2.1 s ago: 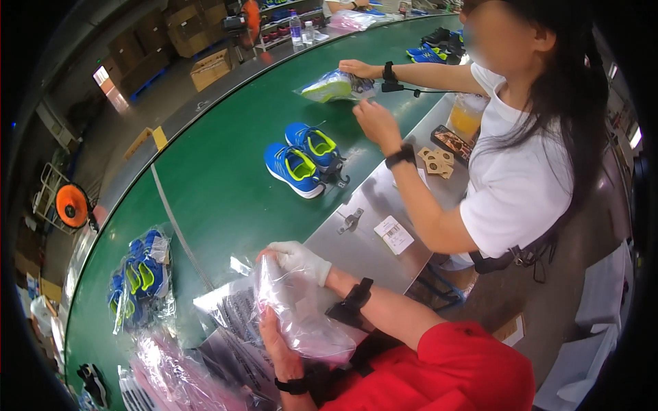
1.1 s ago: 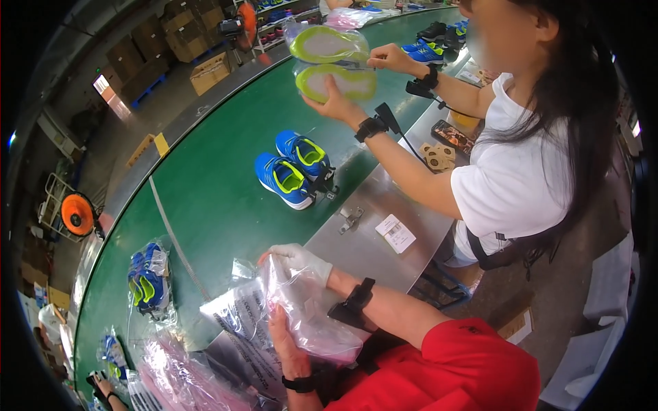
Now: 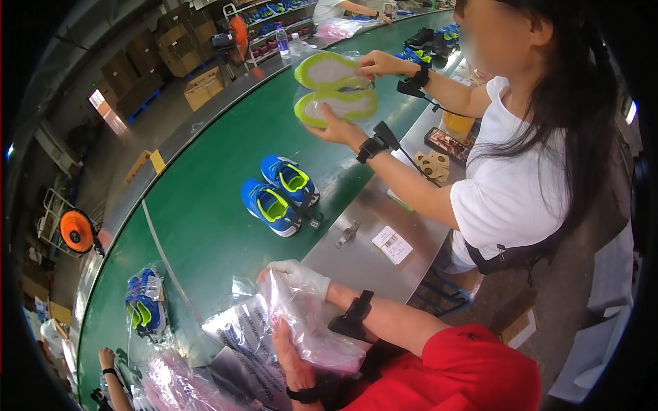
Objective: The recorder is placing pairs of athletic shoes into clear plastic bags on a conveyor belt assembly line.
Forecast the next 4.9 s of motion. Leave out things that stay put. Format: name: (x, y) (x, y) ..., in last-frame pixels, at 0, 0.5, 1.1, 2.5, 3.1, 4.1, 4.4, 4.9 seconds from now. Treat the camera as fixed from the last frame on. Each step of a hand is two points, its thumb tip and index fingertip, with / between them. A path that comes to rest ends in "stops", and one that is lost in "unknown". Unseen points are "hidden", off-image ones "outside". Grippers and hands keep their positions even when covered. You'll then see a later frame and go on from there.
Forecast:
bundle of clear plastic bags with pink strips: (308, 327) (312, 318) (318, 317) (325, 310) (325, 310) (287, 320) (283, 327) (360, 297)
single clear plastic bag: hidden hidden hidden hidden hidden (323, 297) (350, 297) (338, 305)
left hand: (280, 321)/(285, 310) (286, 318)/(290, 306) (289, 316)/(292, 304) (297, 308)/(302, 296) (288, 312)/(286, 301) (239, 341)/(238, 333) (271, 310)/(263, 300) (453, 328)/(447, 331)
right hand: (266, 280)/(260, 281) (273, 277)/(266, 277) (276, 271)/(269, 273) (287, 268)/(278, 266) (289, 250)/(282, 258) (345, 233)/(346, 223) (385, 249)/(382, 221) (326, 294)/(307, 281)

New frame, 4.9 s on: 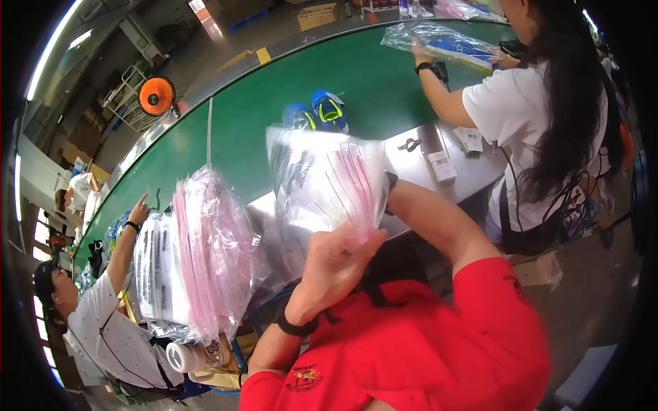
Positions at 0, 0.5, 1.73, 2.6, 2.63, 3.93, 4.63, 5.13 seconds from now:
bundle of clear plastic bags with pink strips: (331, 187) (234, 192) (234, 178) (278, 151) (280, 153) (248, 138) (265, 172) (297, 155)
pair of blue and lime sneakers: (317, 114) (317, 114) (306, 84) (327, 186) (328, 183) (254, 106) (248, 113) (248, 113)
single clear plastic bag: (314, 185) (266, 190) (292, 175) (287, 150) (288, 147) (256, 108) (246, 119) (246, 119)
left hand: (377, 238)/(374, 240) (208, 201)/(203, 195) (224, 167)/(227, 162) (321, 149)/(318, 144) (315, 164)/(314, 156) (267, 158)/(264, 155) (213, 180)/(219, 171) (330, 193)/(331, 195)
right hand: (319, 185)/(309, 171) (285, 227)/(285, 222) (383, 63)/(349, 72) (307, 201)/(307, 195) (307, 194)/(306, 189) (244, 138)/(248, 130) (319, 135)/(329, 134) (308, 192)/(305, 183)

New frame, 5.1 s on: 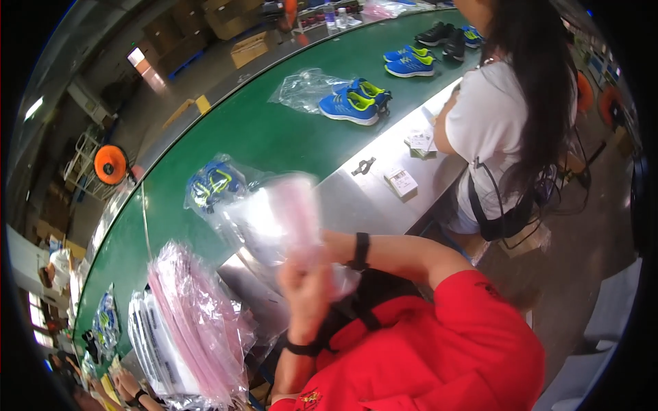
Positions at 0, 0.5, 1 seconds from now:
bundle of clear plastic bags with pink strips: (280, 221) (282, 224) (271, 236)
left hand: (319, 251)/(321, 254) (359, 263)/(357, 259) (345, 241)/(340, 239)
right hand: (294, 254)/(289, 245) (363, 260)/(352, 260) (308, 266)/(299, 265)

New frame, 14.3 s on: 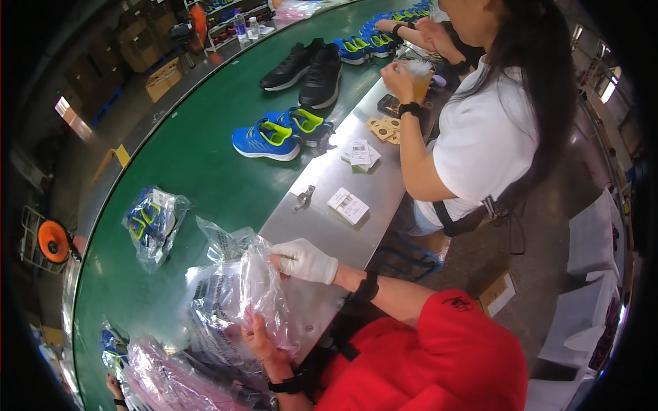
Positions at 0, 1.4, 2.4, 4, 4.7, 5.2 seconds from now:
bundle of clear plastic bags with pink strips: (243, 293) (243, 292) (243, 290) (241, 290) (178, 308) (175, 285)
pair of blue and lime sneakers: (278, 135) (278, 135) (278, 135) (278, 135) (228, 187) (227, 184)
left hand: (257, 316)/(249, 304) (260, 314)/(252, 302) (259, 312)/(255, 305) (259, 312)/(257, 306) (159, 306)/(153, 294) (164, 281)/(163, 274)
right hand: (272, 258)/(274, 266) (272, 260)/(272, 264) (272, 260)/(276, 265) (274, 260)/(277, 264) (244, 196)/(242, 168) (246, 207)/(244, 185)

